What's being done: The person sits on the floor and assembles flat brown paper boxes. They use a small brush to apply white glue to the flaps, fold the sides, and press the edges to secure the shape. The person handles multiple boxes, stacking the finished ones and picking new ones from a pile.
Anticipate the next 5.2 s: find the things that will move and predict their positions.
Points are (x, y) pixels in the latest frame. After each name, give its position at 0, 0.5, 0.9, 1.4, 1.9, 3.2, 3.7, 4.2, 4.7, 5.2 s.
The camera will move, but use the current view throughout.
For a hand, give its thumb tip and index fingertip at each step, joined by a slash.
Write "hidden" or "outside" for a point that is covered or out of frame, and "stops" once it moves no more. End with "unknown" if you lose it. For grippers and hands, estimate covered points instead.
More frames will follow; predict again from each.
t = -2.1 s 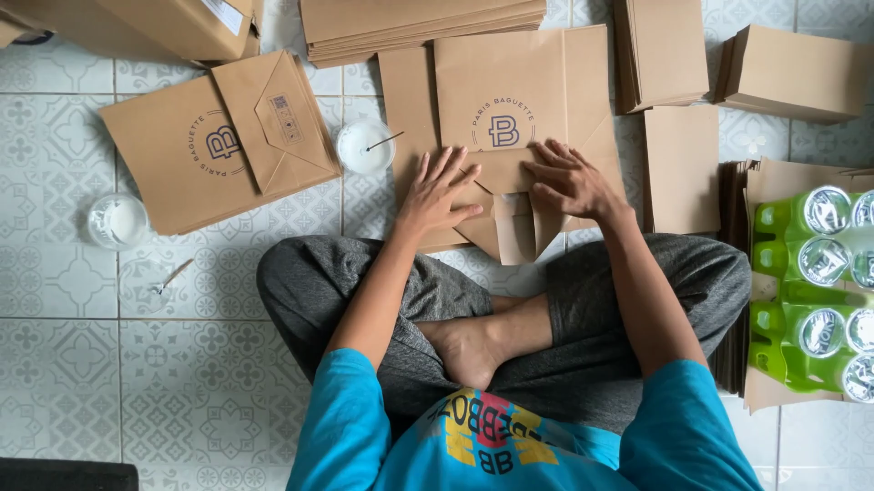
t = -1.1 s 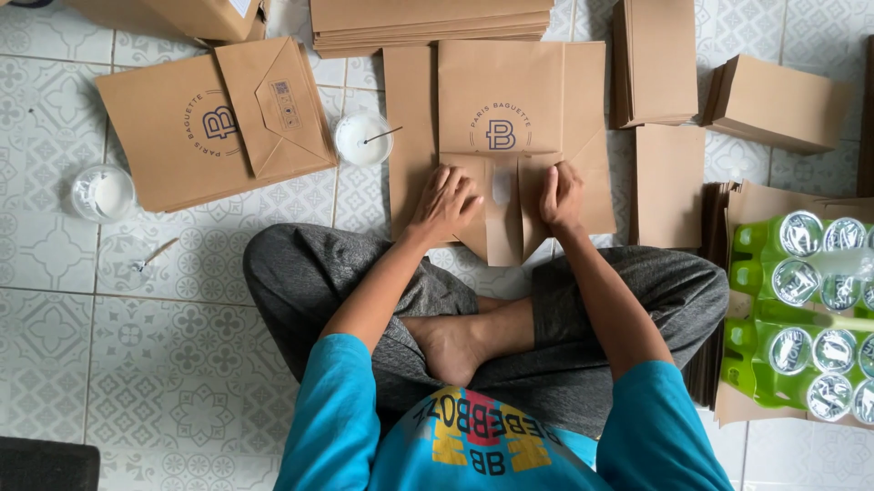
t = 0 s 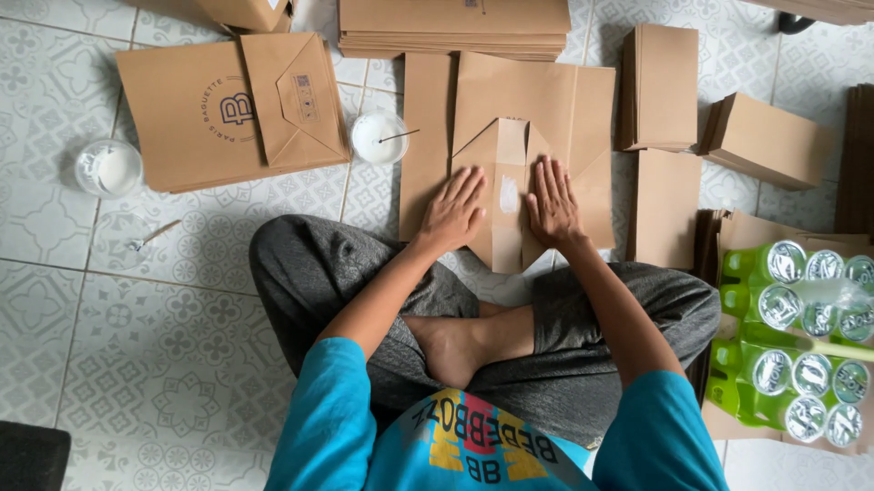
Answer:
brown paper bag with open bottom flaps: (512, 154) (520, 160) (528, 175) (533, 174) (533, 174) (533, 174) (533, 179) (524, 182) stops
small thin glue brush: (397, 135) (397, 135) (397, 135) (397, 135) (382, 137) (407, 112) (532, 169) (491, 181) (498, 182) (510, 170)
left hand: (485, 210)/(486, 179) (481, 189)/(476, 163) (497, 211)/(493, 182) (434, 177)/(417, 123) (420, 178)/(377, 125) (414, 178)/(371, 115) (486, 194)/(488, 169) (478, 200)/(479, 182) (478, 205)/(479, 183) (478, 207)/(481, 184)
right hand: (525, 196)/(535, 164) (530, 247)/(549, 227) (560, 224)/(552, 196) (479, 175)/(488, 151) (401, 137)/(408, 130) (434, 112)/(439, 100) (560, 168)/(569, 165) (505, 188)/(508, 181) (506, 189)/(507, 184) (524, 179)/(523, 175)

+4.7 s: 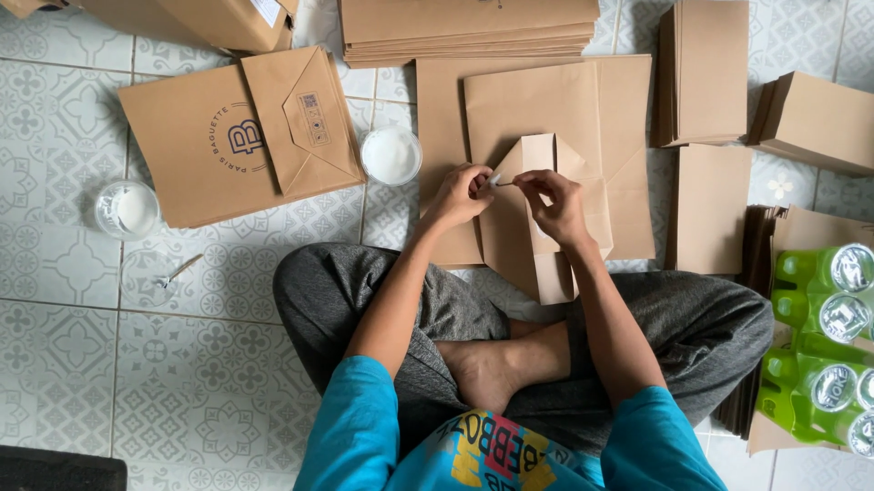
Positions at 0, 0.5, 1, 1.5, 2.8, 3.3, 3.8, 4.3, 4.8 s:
small thin glue brush: (508, 184) (521, 170) (537, 155) (515, 183) (584, 147) (594, 160) stops
right hand: (518, 184)/(519, 179) (537, 171)/(535, 168) (550, 160)/(550, 157) (526, 185)/(525, 182) (602, 146)/(605, 148) (610, 157)/(614, 159) (613, 155)/(619, 156) (607, 155)/(613, 155) (606, 155)/(612, 155)

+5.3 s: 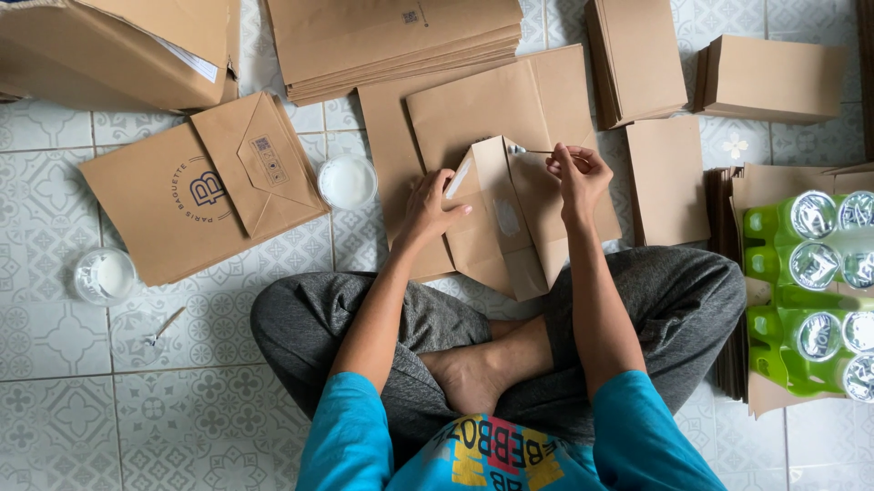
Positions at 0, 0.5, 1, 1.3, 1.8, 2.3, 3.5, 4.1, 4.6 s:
brown paper bag with open bottom flaps: (490, 172) (489, 170) (490, 170) (488, 172) (485, 178) (474, 181) (490, 185) (495, 182) (496, 180)
small thin glue brush: (534, 151) (546, 158) (545, 155) (551, 164) (458, 167) (360, 178) (520, 153) stops
left hand: (468, 211)/(453, 176) (468, 211)/(453, 175) (469, 210)/(454, 174) (468, 211)/(454, 175) (466, 219)/(452, 182) (463, 228)/(447, 209) (476, 218)/(463, 178) stops
right hand: (558, 142)/(562, 147) (567, 152)/(572, 150) (567, 149)/(573, 147) (575, 155)/(579, 149) (474, 151)/(487, 142) (361, 172)/(358, 165) (544, 139)/(552, 130) (535, 145)/(540, 138) (542, 144)/(547, 137)

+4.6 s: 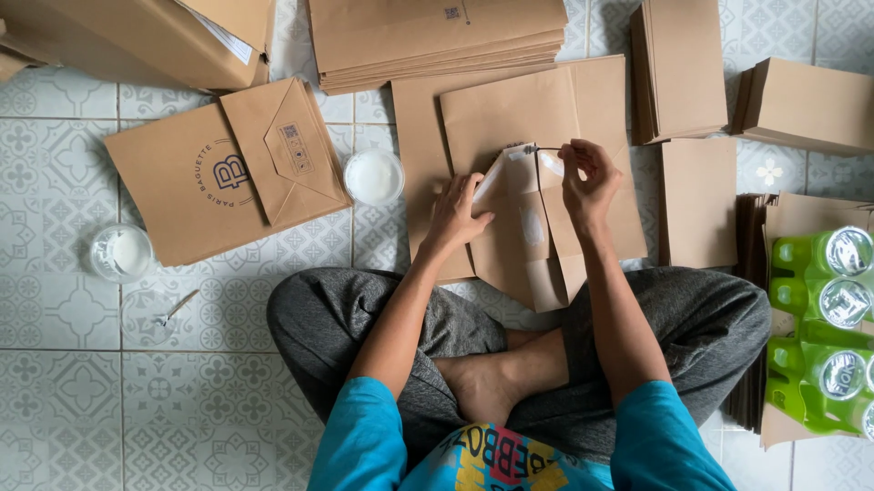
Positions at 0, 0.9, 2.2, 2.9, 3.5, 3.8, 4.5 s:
brown paper bag with open bottom flaps: (518, 179) (522, 178) (521, 173) (527, 135) (507, 133) stops
small thin glue brush: (545, 149) (528, 156) (596, 138) (628, 136) (529, 152) (407, 163) (383, 160)
left hand: (491, 219)/(481, 179) (492, 219)/(483, 179) (488, 211)/(456, 173) (468, 192)/(451, 164) (487, 210)/(473, 183) (483, 225)/(481, 197) (496, 227)/(491, 206)
right hand: (564, 148)/(570, 140) (546, 156)/(553, 149) (623, 139)/(630, 139) (643, 141)/(636, 139) (560, 141)/(566, 137) (414, 157)/(419, 147) (388, 153)/(383, 150)

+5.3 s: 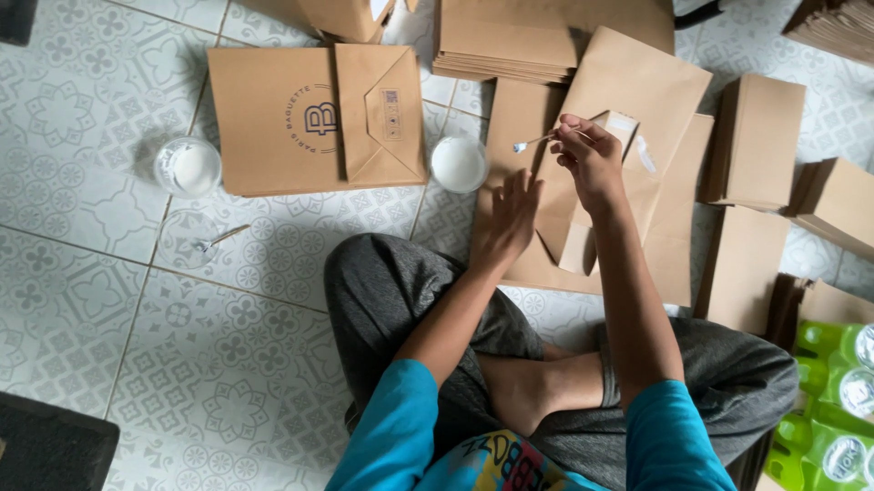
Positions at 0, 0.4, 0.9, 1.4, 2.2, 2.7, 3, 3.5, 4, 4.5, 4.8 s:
brown paper bag with open bottom flaps: (620, 150) (622, 145) (629, 152) (634, 154) (632, 158) (633, 158) (635, 160) (665, 161) stops
small thin glue brush: (535, 140) (636, 196) (631, 241) (633, 240) (636, 236) (654, 229) (665, 227) (671, 200) (530, 171) (504, 158) (509, 152)
left hand: (527, 216)/(539, 191) (584, 254)/(587, 242) (574, 265)/(574, 263) (572, 265)/(574, 264) (573, 262)/(571, 263) (572, 261)/(573, 263) (573, 264)/(575, 268) (559, 229)/(561, 211) (563, 241)/(565, 219) (557, 259)/(563, 236) (558, 262)/(563, 235)
right hand: (560, 127)/(562, 121) (670, 181)/(679, 168) (645, 233)/(652, 227) (645, 234)/(647, 228) (652, 230)/(656, 226) (670, 224)/(675, 220) (682, 224)/(688, 218) (701, 198)/(708, 199) (540, 162)/(547, 157) (510, 150)/(509, 145) (518, 140)/(522, 130)

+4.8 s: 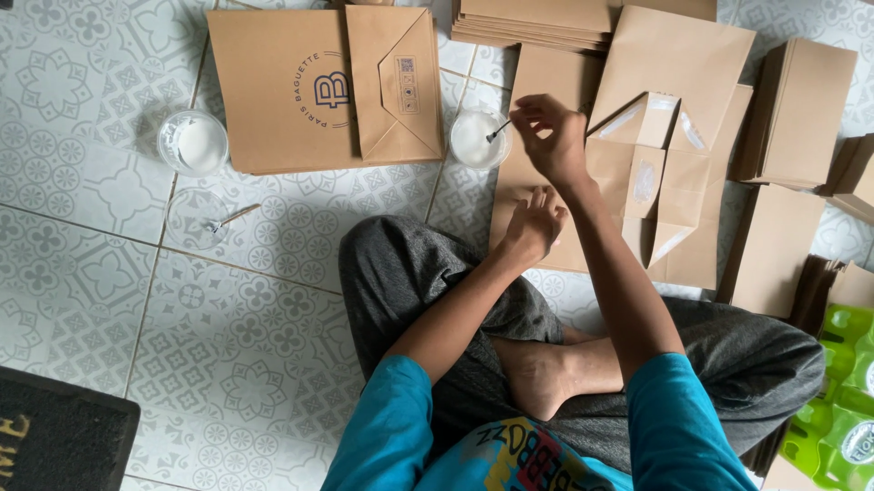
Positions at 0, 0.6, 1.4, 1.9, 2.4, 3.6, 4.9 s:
brown paper bag with open bottom flaps: (658, 139) (658, 139) (658, 139) (658, 139) (658, 139) (700, 160) (689, 136)
small thin glue brush: (501, 128) (637, 180) (510, 129) (504, 133) (507, 131) (622, 225) (526, 127)
left hand: (553, 242)/(559, 214) (568, 228)/(586, 198) (561, 248)/(567, 221) (558, 241)/(570, 224) (551, 235)/(570, 225) (566, 233)/(583, 214) (559, 236)/(570, 207)
right hand: (511, 116)/(515, 104) (671, 163)/(679, 161) (517, 116)/(519, 111) (508, 123)/(509, 120) (517, 119)/(520, 109) (634, 219)/(632, 216) (536, 125)/(535, 119)

